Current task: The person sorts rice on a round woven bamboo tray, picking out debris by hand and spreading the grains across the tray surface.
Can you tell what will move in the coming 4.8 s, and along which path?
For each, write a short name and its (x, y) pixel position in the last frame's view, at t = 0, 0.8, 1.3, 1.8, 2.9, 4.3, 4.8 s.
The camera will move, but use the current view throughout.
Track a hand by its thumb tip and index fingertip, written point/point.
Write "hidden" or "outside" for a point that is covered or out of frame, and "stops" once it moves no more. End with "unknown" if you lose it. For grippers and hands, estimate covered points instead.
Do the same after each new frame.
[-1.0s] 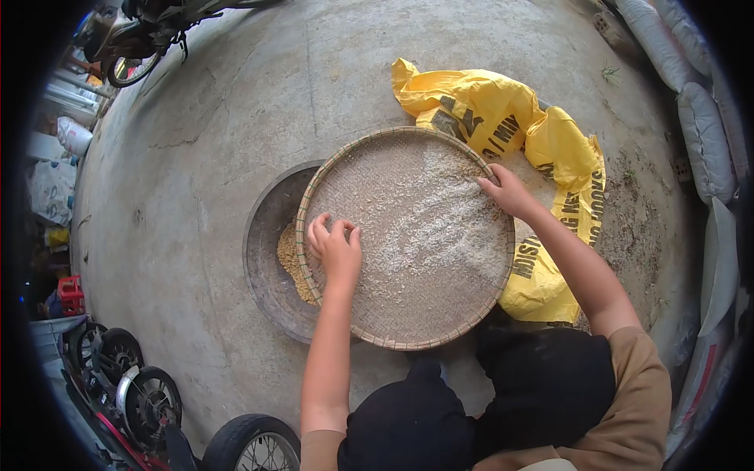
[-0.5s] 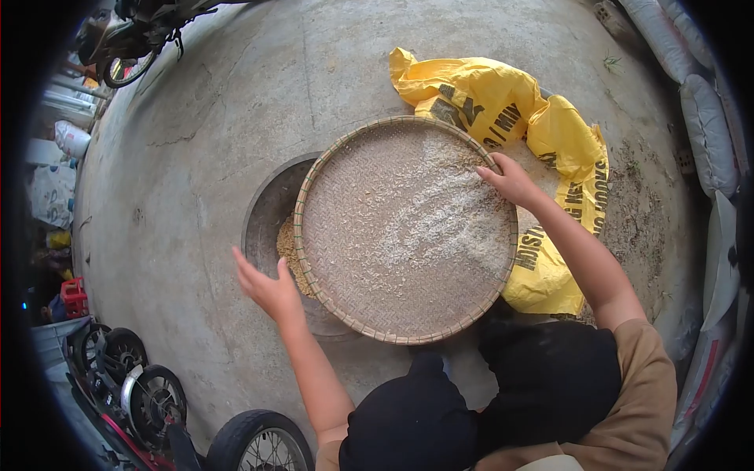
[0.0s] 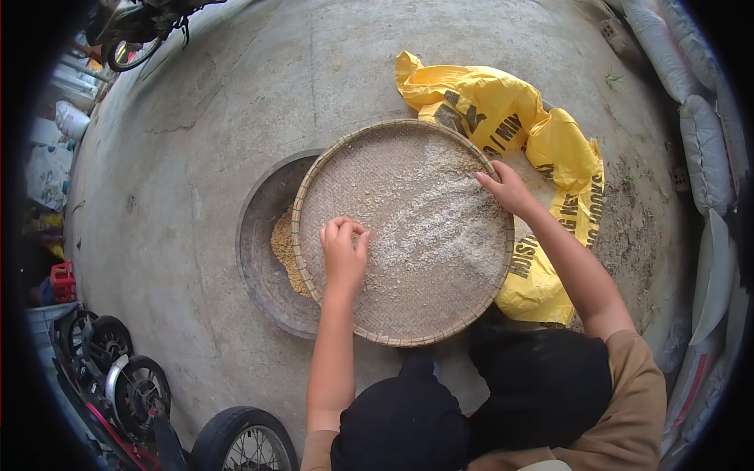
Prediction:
left hand: (366, 236)/(359, 234) (370, 267)/(362, 262) (355, 259)/(350, 260) (349, 279)/(342, 270) (325, 285)/(314, 275) (332, 284)/(325, 277) (329, 285)/(318, 276)

